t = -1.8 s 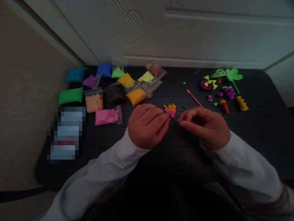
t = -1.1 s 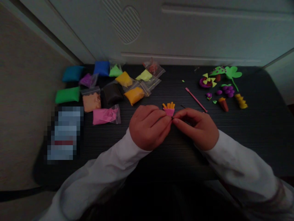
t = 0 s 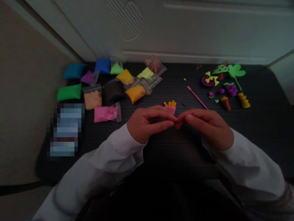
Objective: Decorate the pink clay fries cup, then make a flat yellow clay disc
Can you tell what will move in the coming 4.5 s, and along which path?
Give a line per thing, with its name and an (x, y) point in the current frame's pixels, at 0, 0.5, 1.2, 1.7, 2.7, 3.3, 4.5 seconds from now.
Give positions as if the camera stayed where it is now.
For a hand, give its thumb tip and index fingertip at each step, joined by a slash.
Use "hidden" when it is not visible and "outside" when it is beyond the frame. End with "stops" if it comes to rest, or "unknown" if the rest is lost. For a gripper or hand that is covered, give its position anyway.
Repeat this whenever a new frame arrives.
small piece of black clay: (176, 123) (178, 124) (177, 124) (177, 125) (178, 127) (169, 134) (169, 129)
left hand: (172, 125)/(177, 122) (172, 126)/(178, 122) (173, 127)/(177, 122) (173, 129)/(177, 125) (175, 130)/(178, 127) (165, 112)/(169, 113) (167, 112)/(171, 113)
right hand: (185, 118)/(177, 123) (184, 128)/(178, 121) (183, 129)/(178, 121) (183, 129)/(178, 123) (184, 132)/(179, 128) (174, 136)/(170, 134) (176, 131)/(172, 130)

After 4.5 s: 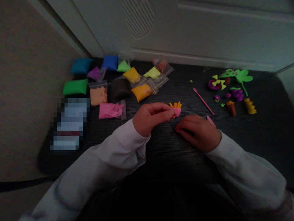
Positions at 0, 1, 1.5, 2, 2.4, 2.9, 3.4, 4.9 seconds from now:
small piece of black clay: (173, 130) (179, 121) (179, 121) (180, 120) (180, 122) (180, 119) (181, 117) (183, 122)
left hand: (174, 113)/(177, 114) (180, 124)/(178, 123) (179, 125)/(178, 123) (180, 123)/(180, 122) (179, 124)/(179, 122) (178, 121)/(179, 120) (179, 121)/(179, 119) (182, 127)/(184, 120)
right hand: (180, 132)/(176, 131) (186, 126)/(180, 122) (187, 126)/(182, 118) (184, 124)/(180, 119) (184, 124)/(180, 120) (187, 124)/(180, 113) (190, 123)/(184, 112) (190, 128)/(185, 122)

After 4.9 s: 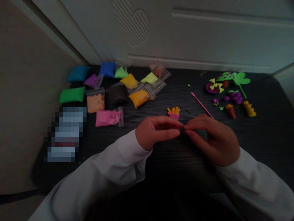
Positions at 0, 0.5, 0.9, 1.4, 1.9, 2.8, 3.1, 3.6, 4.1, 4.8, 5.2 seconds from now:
left hand: (180, 134)/(183, 127) (182, 138)/(181, 132) (180, 135)/(180, 131) (177, 132)/(181, 128) (179, 134)/(182, 129) (178, 132)/(180, 129) (179, 132)/(180, 129) (180, 130)/(180, 128) (179, 133)/(181, 125) (183, 135)/(181, 133) (181, 134)/(180, 131)

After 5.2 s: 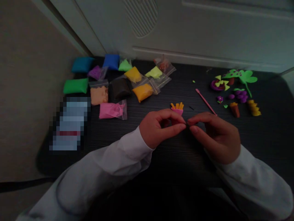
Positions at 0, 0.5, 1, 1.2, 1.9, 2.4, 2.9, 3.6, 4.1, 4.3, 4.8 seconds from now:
small piece of black clay: (187, 125) (188, 126) (188, 124) (188, 125) (174, 133) (174, 131) (174, 130) (173, 131) (174, 134) stops
left hand: (185, 128)/(184, 125) (187, 130)/(185, 126) (186, 128)/(186, 125) (177, 116)/(179, 114) (172, 108)/(173, 109) (177, 119)/(180, 119) (171, 128)/(174, 127) (170, 125)/(173, 123) (173, 129)/(174, 127) (176, 130)/(174, 128) (177, 130)/(172, 128)
right hand: (191, 130)/(190, 122) (192, 130)/(188, 126) (194, 131)/(191, 124) (192, 131)/(187, 126) (180, 136)/(174, 132) (181, 136)/(175, 132) (180, 135)/(175, 132) (179, 135)/(174, 131) (211, 133)/(211, 124) (217, 136)/(217, 129) (217, 134)/(214, 127)

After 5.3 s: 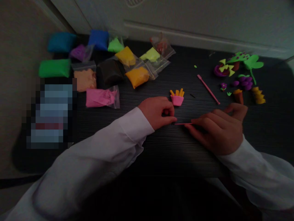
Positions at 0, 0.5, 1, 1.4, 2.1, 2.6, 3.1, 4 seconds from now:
pink plastic clay knife: (189, 124) (187, 123) (186, 123) (185, 124) (190, 121) (196, 115) (235, 91) (249, 88)
left hand: (176, 119)/(172, 117) (176, 120)/(172, 118) (176, 120)/(172, 119) (176, 121)/(172, 118) (176, 116)/(175, 117) (184, 119)/(183, 114) (189, 106)/(185, 103) (203, 88)/(196, 86)
right hand: (191, 128)/(194, 125) (191, 130)/(191, 124) (190, 129)/(192, 124) (190, 130)/(191, 126) (192, 125)/(196, 121) (196, 118)/(199, 117) (233, 94)/(236, 93) (244, 90)/(243, 91)

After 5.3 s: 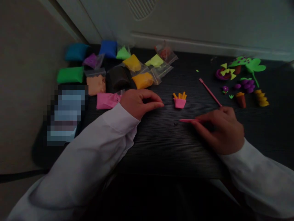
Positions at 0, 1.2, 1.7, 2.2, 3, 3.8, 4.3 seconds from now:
pink plastic clay knife: (193, 121) (186, 128) (187, 127) (187, 127) (209, 108) (210, 110) (211, 106)
left hand: (163, 104)/(161, 103) (165, 108)/(166, 99) (165, 105)/(167, 98) (167, 108)/(162, 105) (177, 131)/(179, 130) (178, 123)/(180, 125) (166, 109)/(167, 99)
right hand: (194, 125)/(197, 122) (189, 132)/(193, 130) (188, 131)/(194, 130) (189, 131)/(193, 129) (211, 111)/(212, 110) (209, 112)/(214, 111) (211, 110)/(214, 107)

